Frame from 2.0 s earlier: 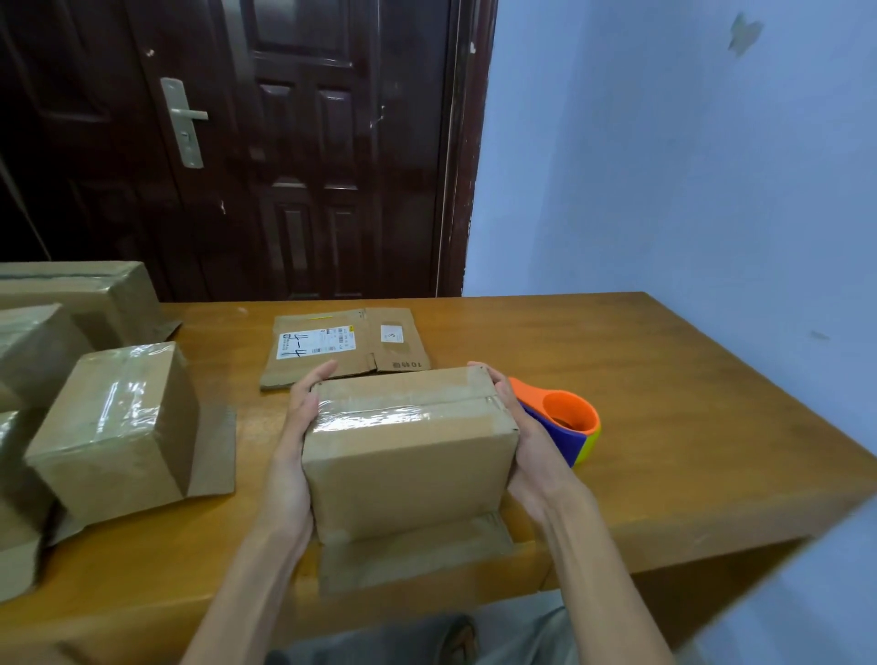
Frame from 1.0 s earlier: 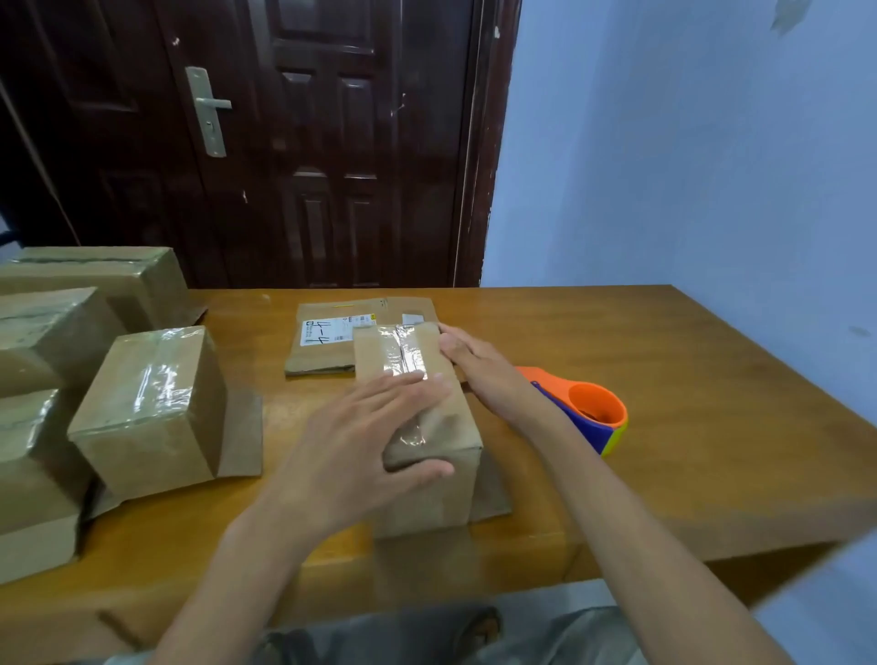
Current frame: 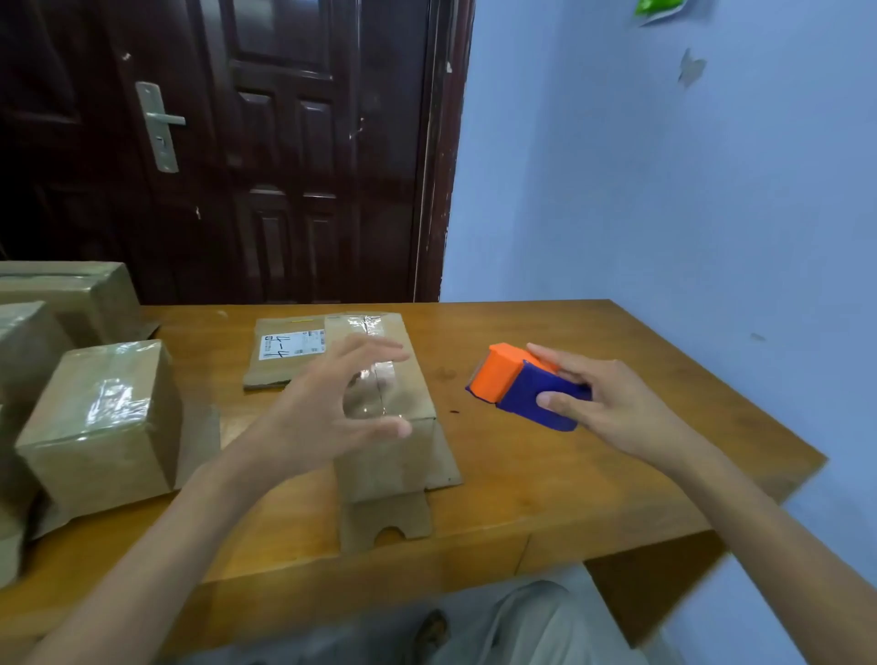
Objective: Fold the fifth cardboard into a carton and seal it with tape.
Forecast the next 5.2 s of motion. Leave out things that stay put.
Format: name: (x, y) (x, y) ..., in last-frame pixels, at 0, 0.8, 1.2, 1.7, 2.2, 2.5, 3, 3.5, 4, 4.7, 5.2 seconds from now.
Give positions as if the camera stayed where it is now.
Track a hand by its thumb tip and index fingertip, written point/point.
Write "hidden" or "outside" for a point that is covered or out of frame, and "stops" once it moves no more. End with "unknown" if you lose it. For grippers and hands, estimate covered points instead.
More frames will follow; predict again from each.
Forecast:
orange and blue tape dispenser: (530, 388) (469, 430) (458, 406) (521, 373) (510, 376) (503, 389) (481, 405) (499, 401) (511, 397) (472, 383) (495, 396)
left hand: (417, 425)/(413, 356) (407, 376)/(422, 382) (372, 379)/(374, 382) (297, 389)/(299, 394) (303, 407)/(309, 416) (315, 413)/(321, 424) (322, 429)/(339, 452) (385, 407)/(406, 383) (393, 413)/(405, 383) (402, 415)/(412, 381) (388, 402)/(410, 382)
right hand: (538, 397)/(530, 345) (503, 435)/(469, 367) (490, 391)/(454, 360) (539, 359)/(513, 347) (522, 357)/(503, 356) (514, 372)/(496, 373) (485, 391)/(477, 395) (503, 387)/(487, 389) (506, 385)/(492, 388) (452, 385)/(472, 373) (453, 385)/(477, 354)

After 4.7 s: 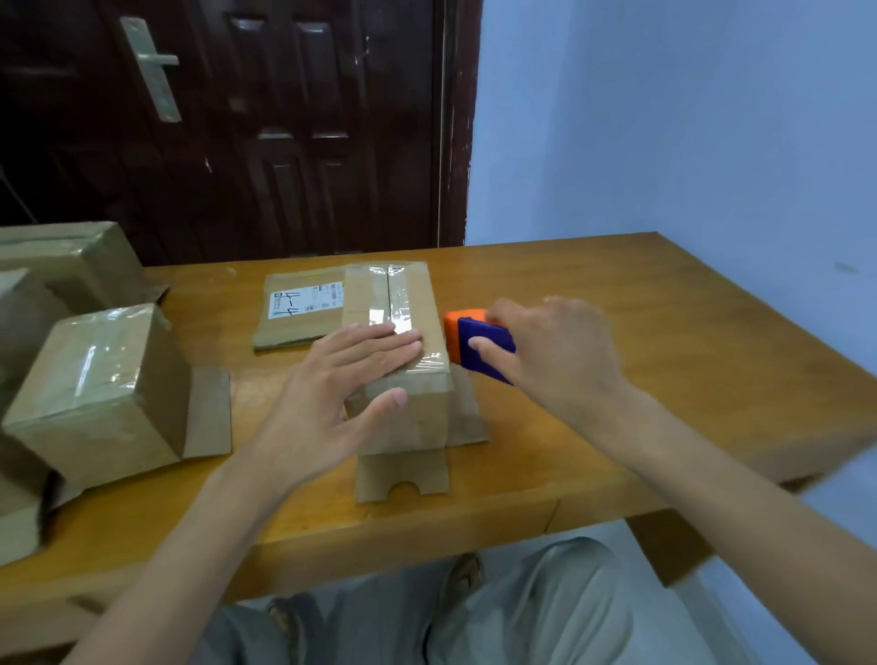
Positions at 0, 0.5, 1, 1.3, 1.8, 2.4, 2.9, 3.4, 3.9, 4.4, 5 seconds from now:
taped brown carton: (399, 363) (398, 360) (389, 350) (388, 354) (378, 361) (386, 363) (387, 361) (381, 361) (376, 356) (373, 357) (337, 349)
orange and blue tape dispenser: (486, 344) (519, 361) (548, 372) stops
left hand: (407, 381)/(420, 341) (390, 368)/(417, 343) (389, 341)/(356, 280) (371, 333)/(371, 284) (334, 342)/(372, 322) (350, 397)/(367, 351) (364, 384)/(368, 344) (366, 376)/(366, 342) (394, 376)/(368, 342) (358, 363)/(374, 339) (422, 368)/(407, 339)
right hand: (467, 343)/(491, 328) (467, 344)/(496, 306) (405, 332)/(409, 306) (428, 328)/(431, 304) (435, 336)/(408, 307) (454, 380)/(425, 327) (453, 375)/(431, 326) (447, 371)/(435, 319) (392, 370)/(424, 329) (446, 352)/(426, 321) (466, 324)/(473, 299)

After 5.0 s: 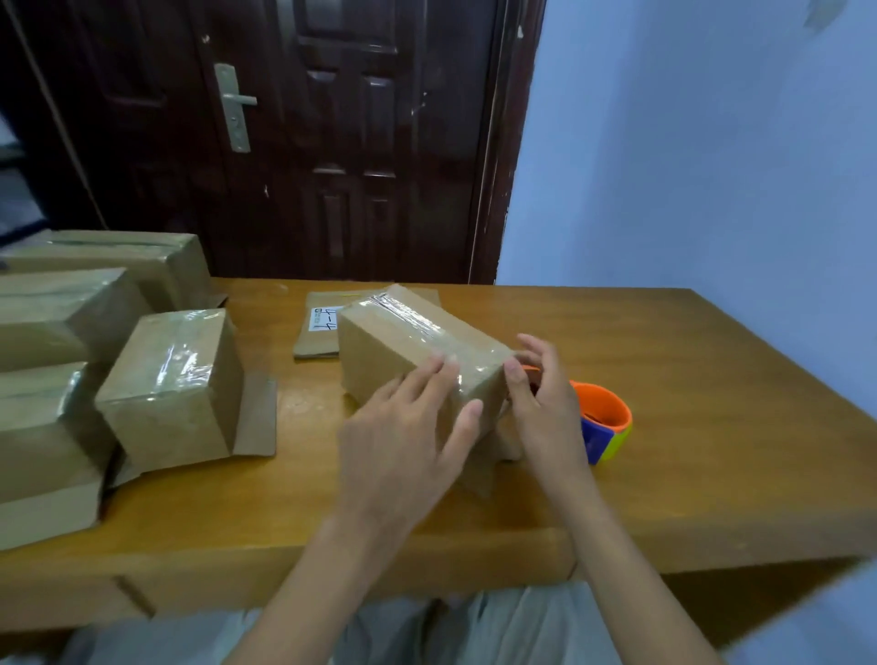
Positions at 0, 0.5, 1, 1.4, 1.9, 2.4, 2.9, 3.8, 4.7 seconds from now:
taped brown carton: (418, 359) (413, 378) (396, 391) (389, 404) stops
orange and blue tape dispenser: (598, 420) (598, 420) (598, 420) (555, 397) (567, 376) (501, 397) (475, 388) (532, 358) (554, 346)
left hand: (473, 391)/(457, 363) (355, 334)/(351, 320) (431, 429)/(417, 406) (455, 418)/(434, 394) (466, 327)/(479, 305) (434, 345)/(453, 360) (404, 340)/(426, 363) (337, 358)/(355, 378) (344, 377)/(355, 400)
right hand: (512, 355)/(519, 333) (473, 350)/(508, 321) (435, 319)/(438, 291) (542, 409)/(577, 386) (600, 401)/(580, 331) (556, 422)/(517, 346) (527, 386)/(487, 335) (555, 332)/(521, 315) (559, 321)/(540, 310)

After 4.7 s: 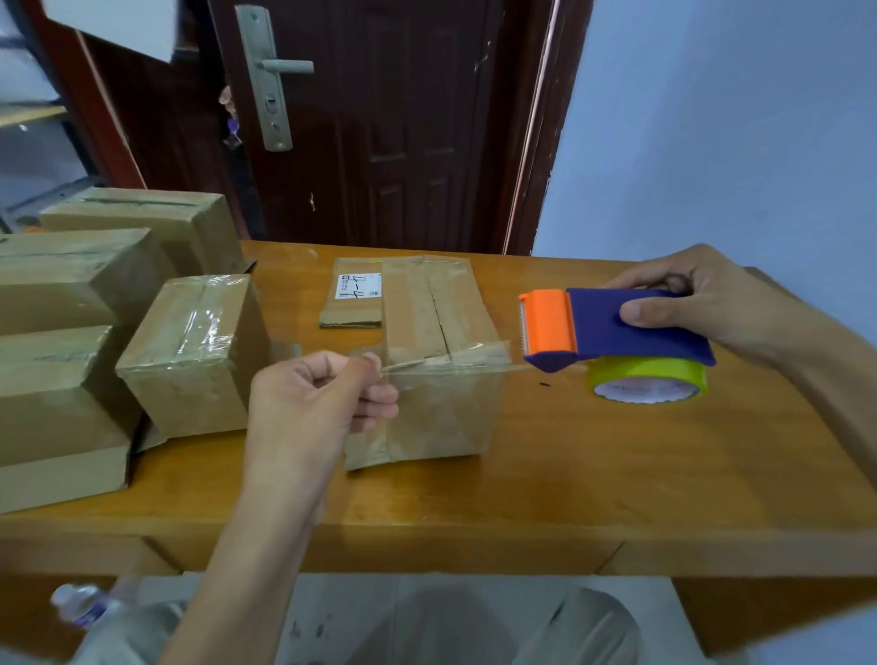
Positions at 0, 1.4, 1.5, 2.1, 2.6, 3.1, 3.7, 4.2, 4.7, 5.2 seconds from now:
taped brown carton: (436, 359) (442, 352) (442, 353) (453, 340) (460, 345) (465, 345) (463, 353) (462, 353) (458, 343) (449, 347)
orange and blue tape dispenser: (619, 340) (570, 369) (568, 372) (582, 367) (606, 373) (617, 363) (601, 379) (578, 380) (602, 387) (602, 387)
left hand: (369, 356)/(380, 381) (382, 339)/(402, 344) (381, 347)/(400, 364) (464, 394)/(461, 351) (470, 357)/(467, 355) (469, 352)/(468, 353) (473, 356)/(471, 337) (474, 357)/(474, 339) (474, 349)/(471, 339) (442, 321)/(467, 318)
right hand: (617, 305)/(595, 291) (577, 339)/(556, 343) (574, 340)/(552, 346) (586, 338)/(565, 340) (618, 353)/(585, 337) (605, 343)/(586, 335) (551, 335)/(583, 342) (563, 383)/(579, 358) (497, 378)/(522, 331) (510, 352)/(488, 316)

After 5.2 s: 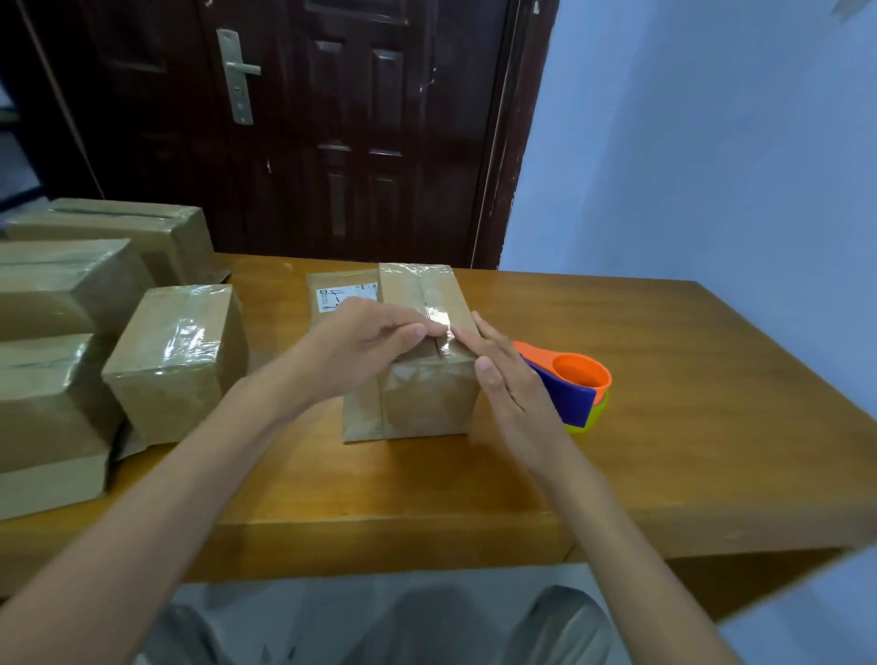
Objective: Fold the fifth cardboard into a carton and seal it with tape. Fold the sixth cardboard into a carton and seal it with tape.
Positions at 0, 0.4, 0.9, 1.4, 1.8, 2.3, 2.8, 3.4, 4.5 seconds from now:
taped brown carton: (428, 350) (427, 354) (428, 350) (430, 349) (431, 350) (432, 349) (341, 341) (234, 172) (245, 254)
cardboard box with white labels: (344, 292) (344, 292) (344, 292) (344, 292) (344, 292) (344, 292) (344, 292) (344, 292) (366, 294)
left hand: (421, 326)/(443, 323) (402, 366)/(422, 337) (420, 367)/(415, 343) (437, 365)/(414, 343) (419, 361)/(419, 341) (415, 347)/(416, 313) (307, 333)/(303, 284) (208, 137)/(215, 122) (219, 256)/(234, 233)
right hand: (483, 353)/(462, 322) (487, 350)/(456, 324) (477, 356)/(458, 326) (451, 358)/(451, 330) (472, 354)/(456, 329) (481, 346)/(459, 325) (406, 321)/(384, 289) (279, 134)/(266, 124) (343, 322)/(344, 276)

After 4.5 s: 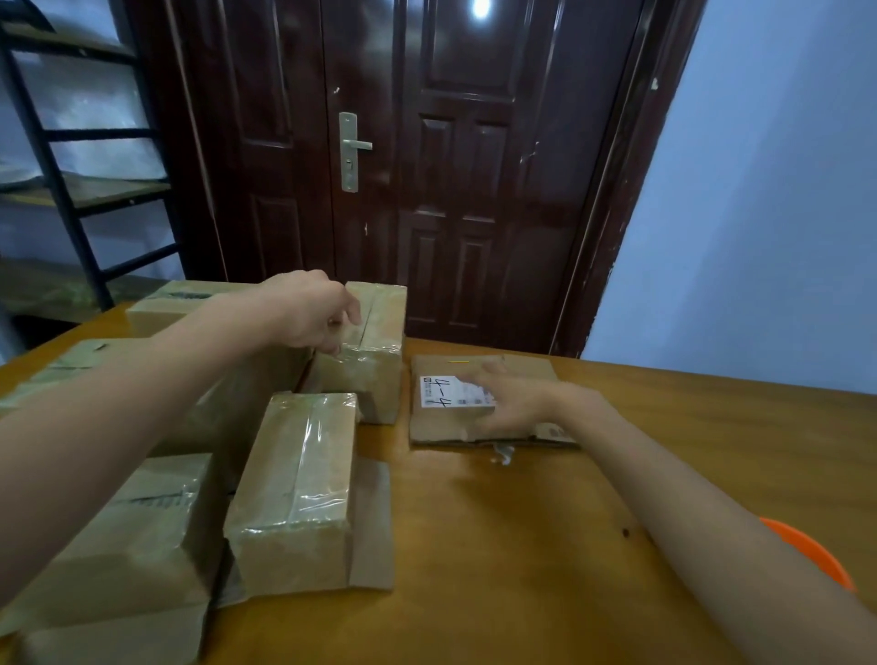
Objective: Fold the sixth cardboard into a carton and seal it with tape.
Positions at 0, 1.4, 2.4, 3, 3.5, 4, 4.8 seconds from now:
cardboard box with white labels: (486, 400) (593, 485) (574, 534) (598, 567) (607, 570) (626, 587) (612, 572)
left hand: (340, 353)/(356, 326) (678, 422)/(598, 386) (547, 374)/(555, 376) (560, 381)/(584, 416) (598, 395)/(574, 417) (609, 431)/(606, 404) (571, 421)/(590, 413)
right hand: (461, 434)/(459, 372) (645, 390)/(608, 409) (660, 499)/(626, 476) (619, 505)/(637, 523) (628, 519)/(666, 413) (721, 478)/(725, 397) (681, 583)/(635, 540)

